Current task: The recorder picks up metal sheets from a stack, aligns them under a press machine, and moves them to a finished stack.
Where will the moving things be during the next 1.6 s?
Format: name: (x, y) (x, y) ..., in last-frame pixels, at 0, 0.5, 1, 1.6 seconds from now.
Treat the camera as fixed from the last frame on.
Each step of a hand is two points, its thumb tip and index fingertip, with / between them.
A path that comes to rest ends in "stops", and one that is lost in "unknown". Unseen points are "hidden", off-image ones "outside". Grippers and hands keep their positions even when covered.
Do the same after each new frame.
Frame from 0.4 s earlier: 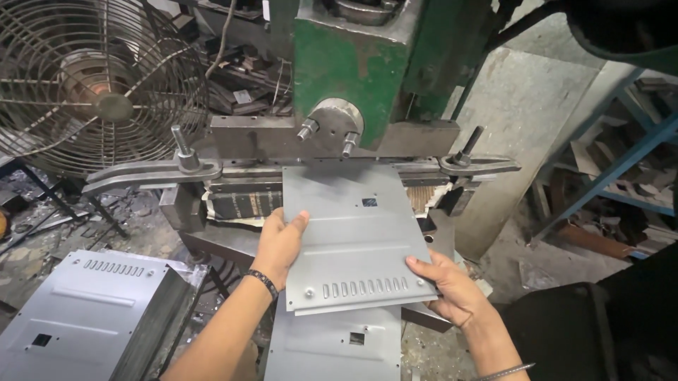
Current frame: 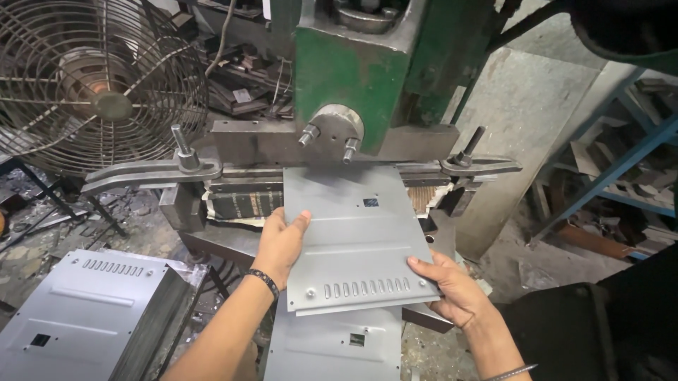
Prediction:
grey vented metal sheet: (354, 238) (348, 239) (333, 338) (334, 341)
left hand: (307, 213)/(303, 208) (304, 226)/(302, 217) (284, 341)/(275, 325) (140, 245)/(117, 242)
right hand: (412, 259)/(400, 254) (403, 253)/(398, 250) (381, 370)/(407, 360) (421, 341)/(429, 336)

